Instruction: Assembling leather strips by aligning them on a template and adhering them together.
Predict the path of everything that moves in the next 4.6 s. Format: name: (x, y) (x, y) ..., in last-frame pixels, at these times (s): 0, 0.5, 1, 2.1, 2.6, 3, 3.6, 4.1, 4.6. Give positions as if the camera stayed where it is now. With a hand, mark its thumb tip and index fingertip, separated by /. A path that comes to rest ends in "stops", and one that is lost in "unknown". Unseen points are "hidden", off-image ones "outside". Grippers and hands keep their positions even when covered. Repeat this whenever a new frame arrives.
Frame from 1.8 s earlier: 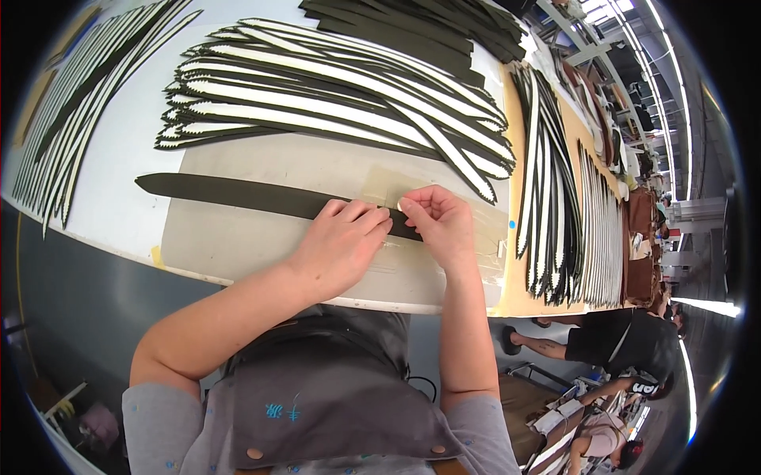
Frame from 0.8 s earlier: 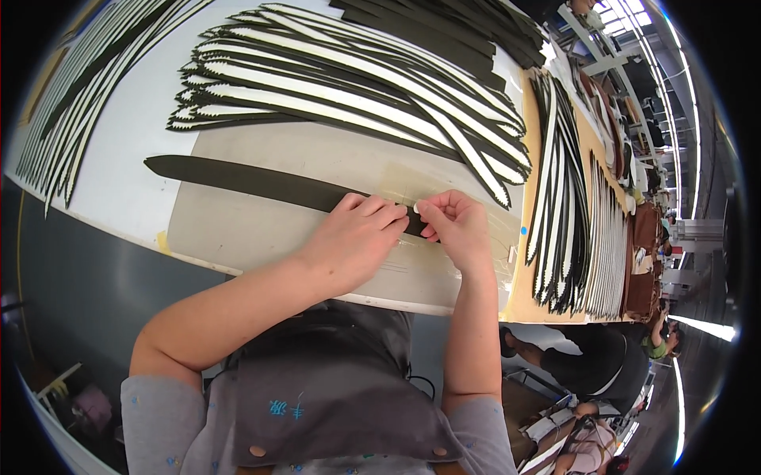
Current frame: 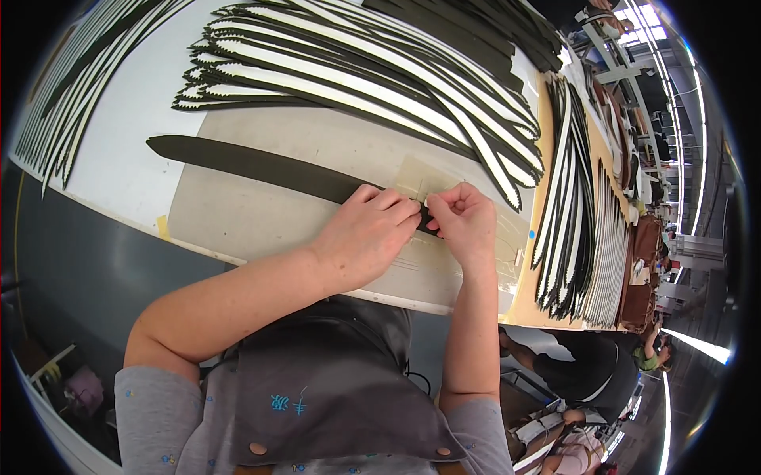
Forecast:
dark leather strip with white backing: (300, 176) (301, 177) (300, 177) (302, 177) (306, 179) (333, 185) (650, 228) (380, 212) (395, 207)
small white marking chalk: (426, 203) (437, 220) (427, 203) (422, 228) (456, 234) (514, 271) stops
left hand: (401, 239)/(413, 221) (402, 238)/(413, 221) (400, 238)/(412, 221) (395, 232)/(409, 219) (393, 233)/(409, 220) (424, 226)/(431, 211) unknown
right hand: (429, 196)/(436, 203) (442, 212)/(448, 221) (432, 197)/(436, 205) (425, 220)/(429, 230) (458, 231)/(460, 240) (521, 268)/(519, 274) (485, 280)/(545, 223) (441, 244)/(455, 218) (456, 270)/(480, 246)

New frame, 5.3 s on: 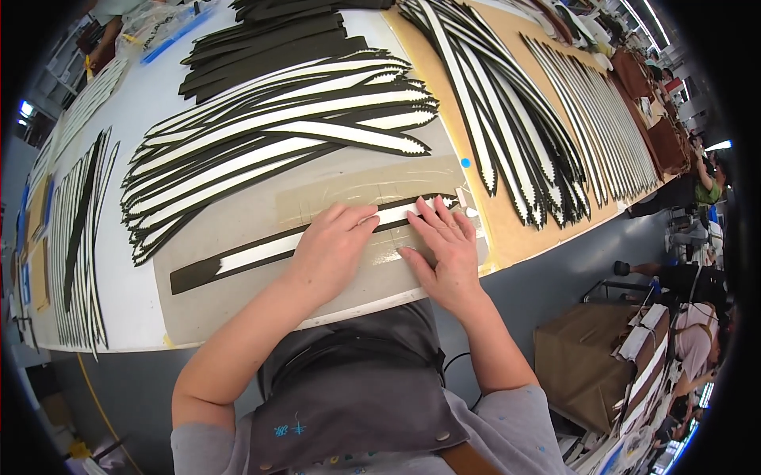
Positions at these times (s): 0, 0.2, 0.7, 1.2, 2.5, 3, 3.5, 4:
dark leather strip with white backing: (312, 237) (317, 237) (318, 238) (309, 239) (284, 246) (282, 246) stops
left hand: (364, 240)/(376, 224) (370, 236)/(382, 219) (369, 234)/(381, 217) (375, 235)/(386, 218) (376, 234)/(372, 213) (370, 243)/(368, 209) (360, 240)/(361, 213) (347, 243)/(358, 218)

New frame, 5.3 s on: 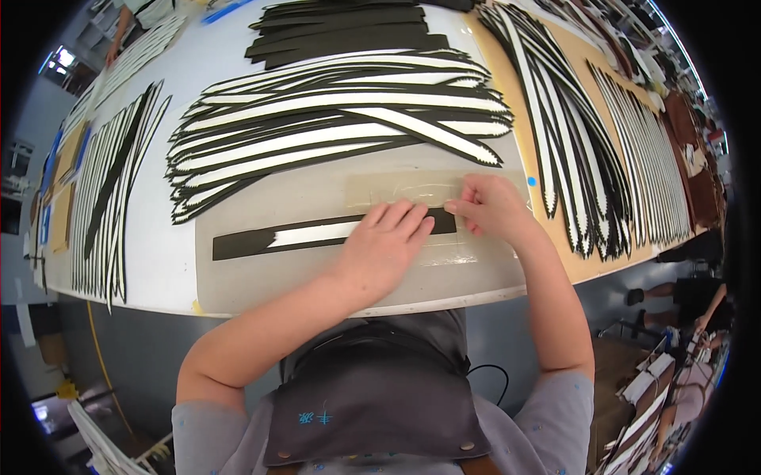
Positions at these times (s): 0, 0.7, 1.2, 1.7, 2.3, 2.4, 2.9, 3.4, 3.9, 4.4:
left hand: (402, 247)/(428, 220) (421, 257)/(418, 219) (411, 259)/(418, 220) (371, 259)/(381, 225) (396, 231)/(390, 224) (398, 233)/(392, 225) (390, 236)/(384, 231) (366, 246)/(387, 227) (361, 240)/(380, 224) (355, 239)/(379, 223)
right hand: (445, 207)/(471, 213) (445, 225)/(461, 206) (440, 229)/(457, 202) (445, 229)/(458, 203) (449, 235)/(453, 222) (447, 235)/(450, 222) (436, 231)/(440, 225) (443, 246)/(442, 227) (442, 251)/(440, 221) (440, 252)/(437, 222)

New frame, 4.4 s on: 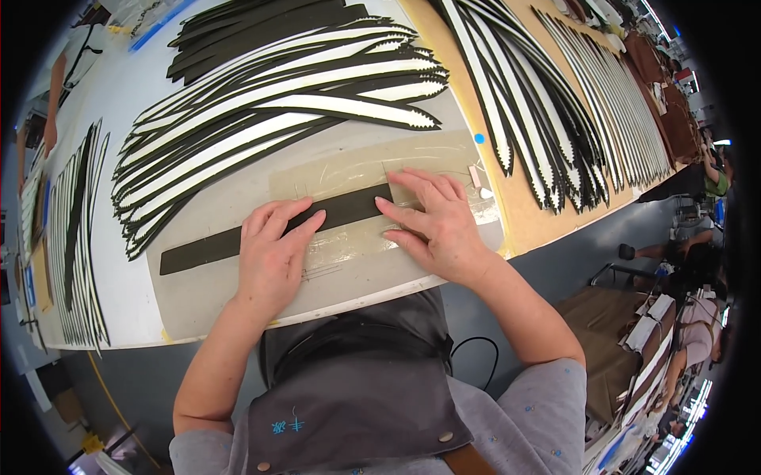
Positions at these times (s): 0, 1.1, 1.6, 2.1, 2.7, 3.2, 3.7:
dark leather strip with white backing: (276, 229) (270, 231) (272, 231) (272, 230) (259, 232) stops
small white marking chalk: (485, 194) (485, 194) (486, 189) (459, 176) (323, 200) stops
right hand: (394, 236)/(383, 205) (402, 233)/(388, 203) (495, 190)/(501, 186) (460, 182)/(465, 175) (333, 193)/(337, 191) (337, 189)/(344, 186) (341, 189)/(346, 189)

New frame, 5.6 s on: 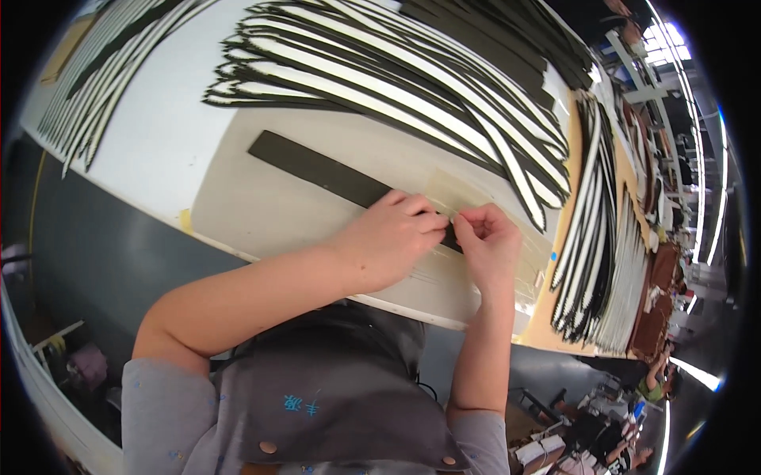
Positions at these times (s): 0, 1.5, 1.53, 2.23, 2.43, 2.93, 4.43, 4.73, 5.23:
dark leather strip with white backing: (365, 191) (469, 84) (475, 74) hidden hidden hidden hidden hidden hidden
small white marking chalk: (453, 218) hidden hidden hidden hidden hidden hidden hidden (540, 281)
left hand: (417, 244)/(438, 231) (366, 51)/(363, 51) (381, 33)/(378, 33) (399, 90)/(410, 65) (402, 90)/(412, 64) (396, 90)/(408, 65) (401, 36)/(397, 28) outside outside
right hand: (457, 216)/(461, 220) (552, 163)/(554, 169) (557, 150)/(556, 154) (502, 191)/(519, 175) (503, 189)/(521, 174) (500, 188)/(518, 173) (498, 183)/(504, 185) (498, 189)/(505, 193) (499, 190)/(506, 197)

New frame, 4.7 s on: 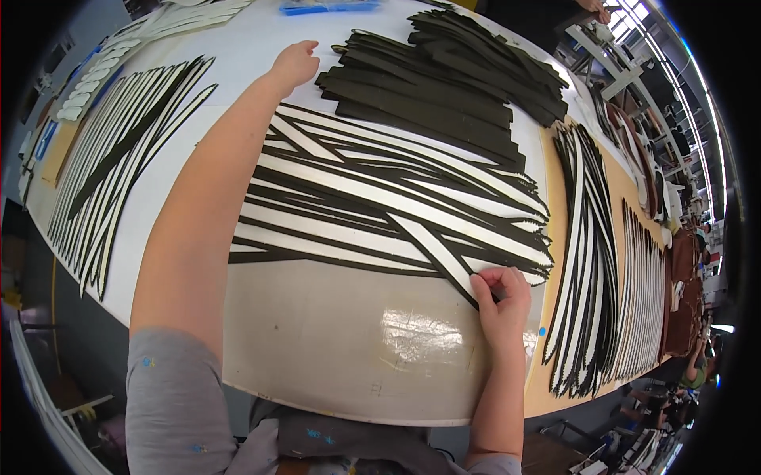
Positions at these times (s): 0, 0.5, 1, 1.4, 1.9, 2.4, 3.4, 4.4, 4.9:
folded dark leather strip with white backing: hidden (427, 82) (460, 31) (644, 254) (449, 440) (442, 448) (465, 460) outside outside
left hand: (315, 61)/(321, 45) (334, 50)/(339, 45) outside unknown
right hand: (477, 279)/(485, 282) (478, 281)/(485, 287) (468, 274)/(476, 278) (586, 340)/(640, 299) (422, 413)/(459, 392) (440, 430)/(464, 417) (519, 430)/(523, 432) outside outside

